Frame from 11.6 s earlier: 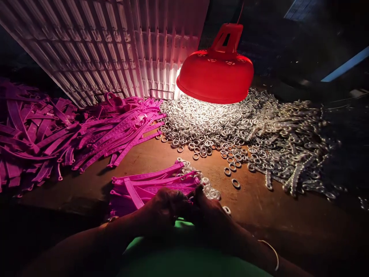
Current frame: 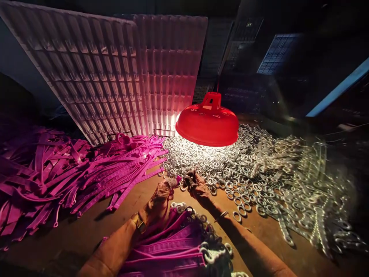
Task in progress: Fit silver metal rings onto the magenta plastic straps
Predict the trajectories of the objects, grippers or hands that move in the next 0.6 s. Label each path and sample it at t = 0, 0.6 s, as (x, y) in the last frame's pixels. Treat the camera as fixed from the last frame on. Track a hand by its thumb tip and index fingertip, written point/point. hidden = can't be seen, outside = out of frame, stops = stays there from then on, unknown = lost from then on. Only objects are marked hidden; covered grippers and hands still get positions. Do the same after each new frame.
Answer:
right hand: (185, 176)/(186, 178) (184, 182)/(184, 186)

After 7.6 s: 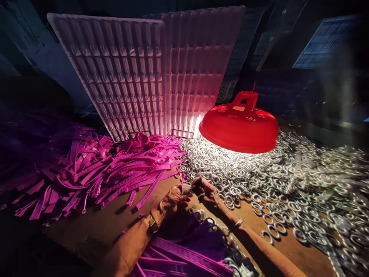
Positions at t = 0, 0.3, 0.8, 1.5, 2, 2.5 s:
magenta plastic strap: (182, 192) (184, 197) (187, 207) (187, 216) (186, 223) (195, 226)
silver metal ring: (196, 182) (199, 184) (203, 189) (204, 192) (201, 195) hidden

